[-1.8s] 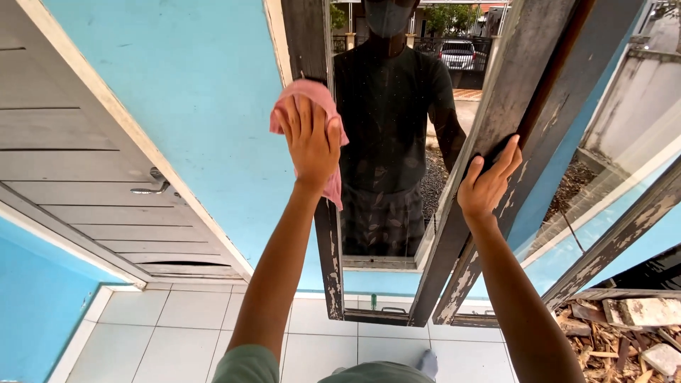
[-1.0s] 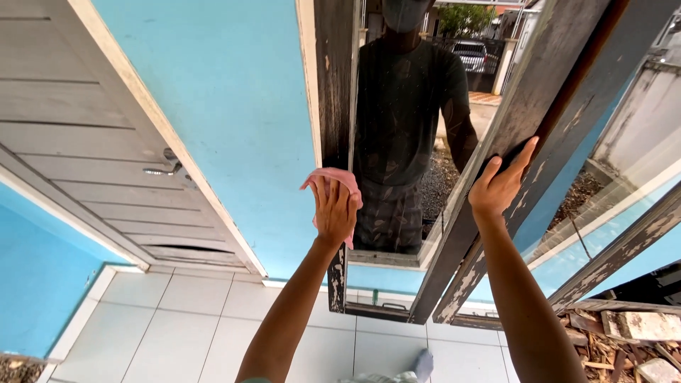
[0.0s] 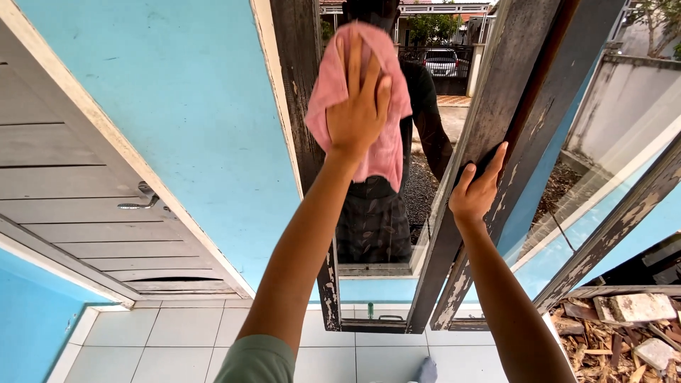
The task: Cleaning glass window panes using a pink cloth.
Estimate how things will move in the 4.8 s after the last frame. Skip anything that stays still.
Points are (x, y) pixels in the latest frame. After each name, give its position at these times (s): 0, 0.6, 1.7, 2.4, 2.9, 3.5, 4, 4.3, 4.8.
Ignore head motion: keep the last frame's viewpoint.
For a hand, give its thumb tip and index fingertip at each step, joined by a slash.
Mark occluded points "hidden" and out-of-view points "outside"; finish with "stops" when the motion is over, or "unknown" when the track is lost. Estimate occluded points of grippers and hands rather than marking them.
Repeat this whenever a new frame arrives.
pink cloth: (359, 98) (358, 216) (371, 111) (368, 220) (400, 84) (419, 160) (396, 237) (391, 218) (401, 97)
left hand: (384, 77)/(375, 46) (373, 205)/(369, 191) (401, 95)/(388, 66) (392, 209)/(385, 195) (438, 63)/(431, 35) (453, 148)/(448, 123) (417, 235)/(414, 222) (414, 214)/(406, 195) (434, 74)/(426, 37)
right hand: (474, 161)/(507, 144) (475, 163)/(509, 146) (477, 166)/(511, 149) (477, 169)/(508, 151) (472, 171)/(498, 154) stops

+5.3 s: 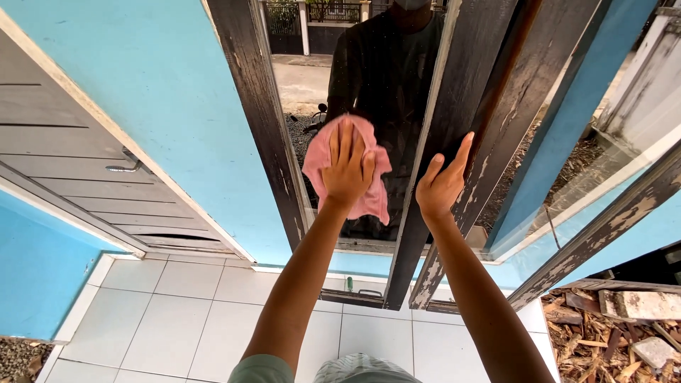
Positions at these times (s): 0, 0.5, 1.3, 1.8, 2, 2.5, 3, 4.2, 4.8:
pink cloth: (347, 165) (342, 217) (320, 62) (323, 145) (325, 178) (327, 225) (329, 143) (352, 237) (377, 74)
left hand: (369, 151)/(359, 128) (359, 212)/(352, 196) (370, 29)/outside (347, 130)/(326, 106) (347, 163)/(330, 146) (349, 218)/(334, 203) (355, 130)/(348, 106) (373, 237)/(369, 224) (424, 46)/(424, 9)

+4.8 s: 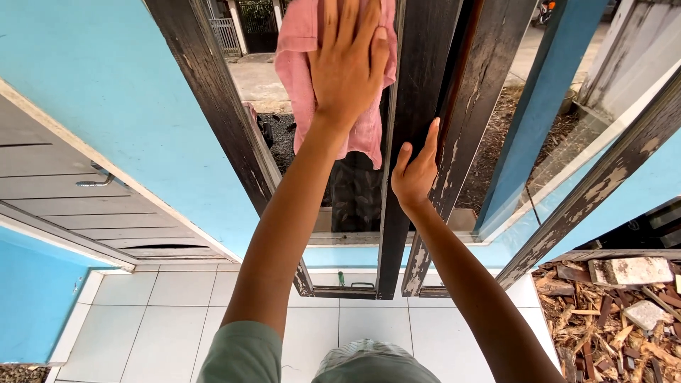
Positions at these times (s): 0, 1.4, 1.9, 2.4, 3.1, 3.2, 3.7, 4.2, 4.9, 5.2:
pink cloth: (336, 66) (332, 181) (290, 110) (307, 204) (295, 159) (282, 119) (269, 71) (296, 178) (274, 97) (251, 8)
left hand: (380, 34)/outside (355, 172)/(343, 149) (321, 84)/(293, 58) (325, 190)/(305, 175) (315, 147)/(304, 125) (303, 100)/(292, 70) (294, 44)/(276, 5) (316, 160)/(303, 140) (296, 72)/(285, 35) outside
right hand: (407, 141)/(438, 123) (405, 135)/(435, 115) (410, 140)/(438, 122) (409, 143)/(439, 125) (410, 136)/(438, 116) (407, 137)/(437, 117) (408, 139)/(437, 120) (401, 103)/(438, 73) (410, 69)/(450, 32) (410, 73)/(450, 37)

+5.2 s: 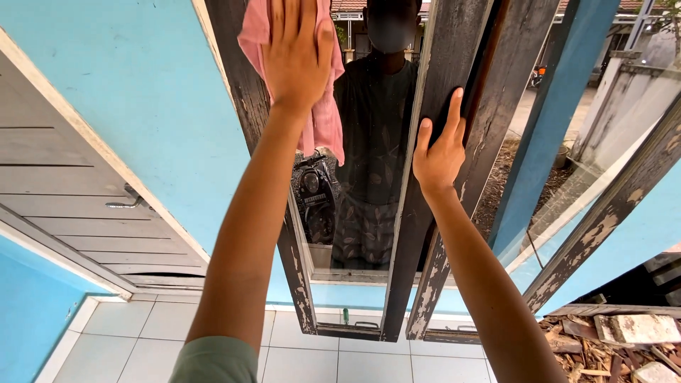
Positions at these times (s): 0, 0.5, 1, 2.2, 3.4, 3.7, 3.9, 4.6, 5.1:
pink cloth: (295, 59) (305, 133) (314, 207) (326, 175) (368, 128) (367, 169) (362, 203) (357, 176) (343, 177)
left hand: (324, 25)/outside (326, 113)/(314, 84) (332, 193)/(321, 175) (357, 161)/(345, 139) (404, 106)/(401, 73) (401, 154)/(400, 128) (395, 197)/(393, 175) (381, 159)/(376, 133) (370, 159)/(357, 137)

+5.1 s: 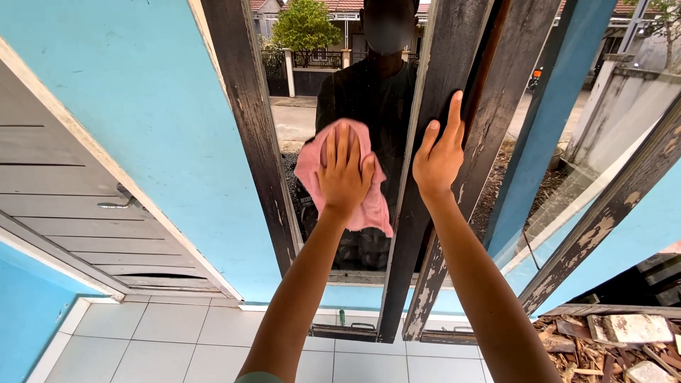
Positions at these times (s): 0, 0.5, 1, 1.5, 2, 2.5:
pink cloth: (342, 173) (331, 239) (313, 133) (316, 192) (317, 247) (306, 286)
left hand: (369, 155)/(355, 133) (352, 227)/(343, 211) (343, 115)/(335, 82) (338, 176)/(330, 156) (333, 249)/(331, 228) (291, 256)/(306, 255)

